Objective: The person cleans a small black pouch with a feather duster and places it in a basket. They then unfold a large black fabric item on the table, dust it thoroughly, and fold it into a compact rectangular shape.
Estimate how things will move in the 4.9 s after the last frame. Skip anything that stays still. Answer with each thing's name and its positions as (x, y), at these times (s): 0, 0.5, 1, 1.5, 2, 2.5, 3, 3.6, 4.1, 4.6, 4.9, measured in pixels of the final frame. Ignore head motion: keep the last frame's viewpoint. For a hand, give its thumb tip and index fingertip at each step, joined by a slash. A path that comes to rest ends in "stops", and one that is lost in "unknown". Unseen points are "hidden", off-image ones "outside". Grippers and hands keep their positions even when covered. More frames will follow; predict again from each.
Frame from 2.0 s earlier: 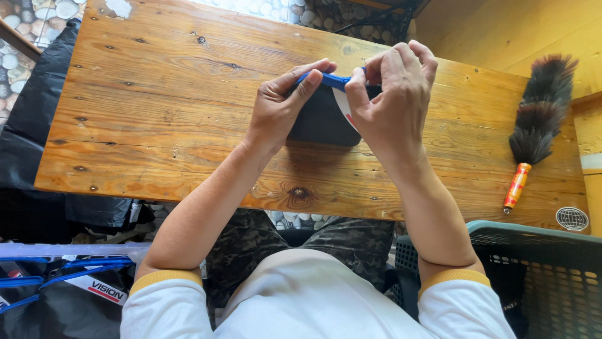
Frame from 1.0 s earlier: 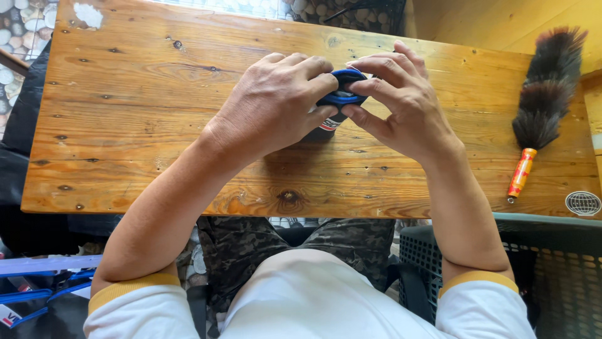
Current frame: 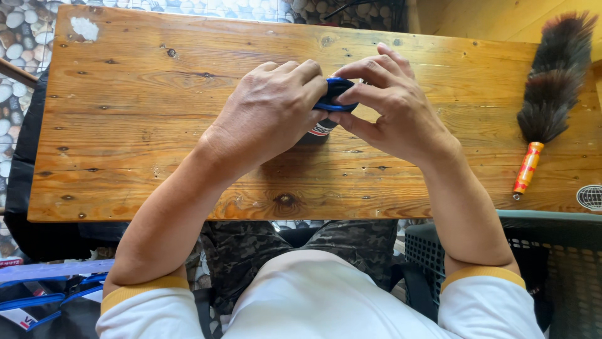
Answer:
small black VISION pouch with blue zipper: (320, 113) (316, 119) (311, 118) (310, 119) (302, 117) (294, 118) (296, 119) (301, 123) (302, 120) (343, 113) (335, 107)
left hand: (327, 112)/(317, 93) (327, 108)/(317, 94) (326, 105)/(317, 95) (326, 107)/(315, 93) (303, 114)/(297, 87) (276, 88)/(277, 91) (269, 94)/(285, 84) (288, 87)/(320, 82) (321, 70)/(355, 55) (325, 121)/(315, 74) (315, 104)/(299, 61)
right hand: (331, 115)/(338, 107) (327, 112)/(336, 102) (327, 107)/(336, 97) (325, 107)/(335, 98) (322, 106)/(333, 99) (323, 103)/(332, 95) (322, 106)/(332, 97) (323, 108)/(335, 93) (326, 96)/(334, 83) (392, 98)/(401, 82) (357, 117)/(363, 84)

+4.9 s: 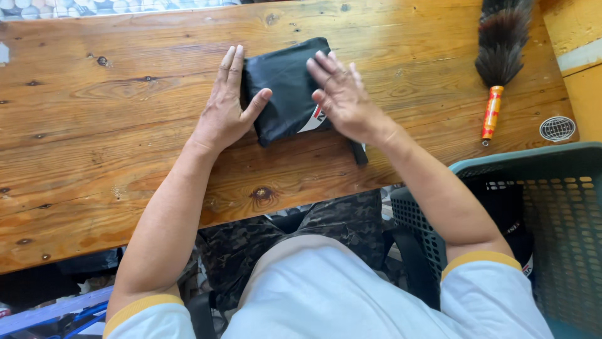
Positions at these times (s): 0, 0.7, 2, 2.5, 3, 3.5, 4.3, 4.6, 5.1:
small black VISION pouch with blue zipper: (290, 91) (292, 95) (295, 93) (287, 78) (298, 78) (294, 89) (298, 66) (278, 57) (261, 78)
feather duster with orange handle: (501, 55) (480, 48) (366, 62) (351, 38) (333, 119) (375, 79) (334, 107) (313, 116) (372, 70)
left hand: (267, 92)/(242, 49) (250, 77)/(228, 55) (274, 97)/(242, 85) (275, 97)/(231, 43) (246, 119)/(265, 96) (253, 103)/(276, 100) (259, 102)/(242, 62) (243, 86)/(217, 58) (210, 63)/(220, 70)
right hand: (314, 98)/(315, 61) (474, 84)/(468, 76) (381, 100)/(392, 111) (342, 94)/(352, 85) (405, 169)/(395, 149) (409, 141)/(409, 130) (408, 165)/(401, 152) (384, 160)/(381, 154) (398, 132)/(398, 137)

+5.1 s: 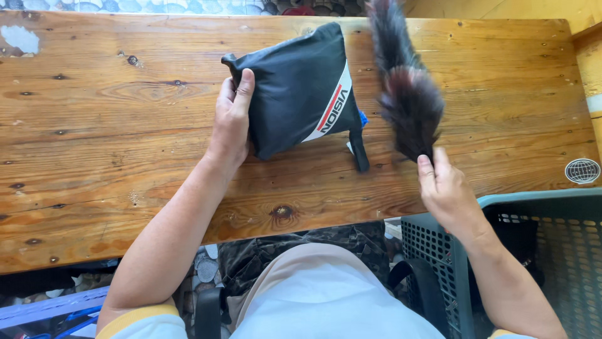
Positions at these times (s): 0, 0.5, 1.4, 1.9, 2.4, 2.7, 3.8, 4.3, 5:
small black VISION pouch with blue zipper: (295, 92) (295, 90) (364, 124) (505, 203) (579, 281) outside (505, 248) hidden hidden
feather duster with orange handle: (409, 96) (406, 88) (467, 100) stops
left hand: (246, 72)/(253, 80) (230, 68)/(251, 63) (300, 103)/(317, 95) (465, 169)/(457, 175) (558, 265)/(540, 245) (537, 320)/(533, 289) (451, 238)/(451, 223) (171, 215)/(154, 203) (37, 198)/(42, 190)
right hand: (428, 161)/(426, 165) (422, 159)/(423, 170) (437, 154)/(425, 123) (559, 222)/(544, 200) outside outside (503, 239)/(508, 240) (333, 161)/(331, 144) (106, 166)/(96, 149)

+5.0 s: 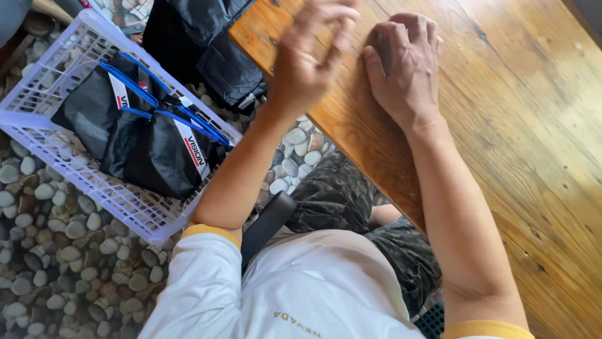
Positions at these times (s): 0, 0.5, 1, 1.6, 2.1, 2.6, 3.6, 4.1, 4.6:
large folded black fabric garment: (214, 47) (214, 47) (228, 47) (217, 22) (248, 15) outside (552, 150) (560, 157) (572, 167)
left hand: (342, 25)/(344, 21) (241, 37)/(246, 40) (239, 70)/(256, 77) (229, 35)/(241, 48) unknown
right hand: (373, 49)/(381, 28) (371, 32)/(382, 19) (375, 32)/(384, 15) (376, 34)/(387, 15) (376, 36)/(388, 17) outside outside outside unknown

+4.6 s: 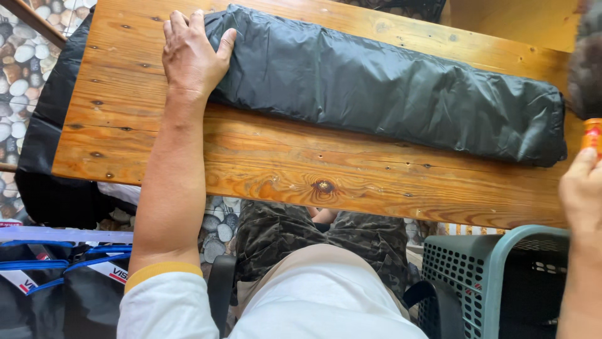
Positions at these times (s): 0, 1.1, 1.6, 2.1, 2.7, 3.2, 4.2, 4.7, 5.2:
large folded black fabric garment: (381, 87) (373, 89) (380, 94) (395, 82) (367, 104) (378, 108) (370, 102) (372, 93) (372, 86)
left hand: (234, 32)/(200, 16) (244, 39)/(196, 13) (237, 38)/(229, 30) (223, 18)/outside (179, 100)/(201, 101) (259, 132)/(260, 93) unknown

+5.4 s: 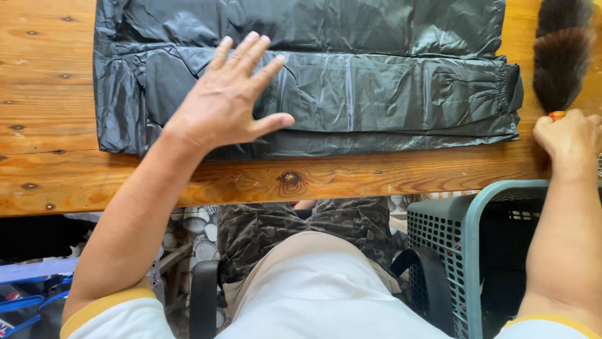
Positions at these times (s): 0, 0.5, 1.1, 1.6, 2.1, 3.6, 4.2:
feather duster with orange handle: (562, 64) (392, 45) (526, 74) (508, 67) outside (322, 89) (287, 68)
large folded black fabric garment: (306, 66) (306, 66) (306, 66) (306, 66) (328, 67) (337, 67) (337, 67)
left hand: (292, 123)/(285, 58) (316, 141)/(315, 84) (212, 70)/(189, 42) (252, 111)/(243, 55) (285, 119)/(286, 106) (179, 24)/outside (142, 12)/outside
right hand: (550, 119)/(570, 123) (429, 128)/(436, 106) (475, 145)/(485, 124) (464, 135)/(465, 120) (523, 124)/(536, 109) (375, 194)/(366, 161) (333, 175)/(329, 144)

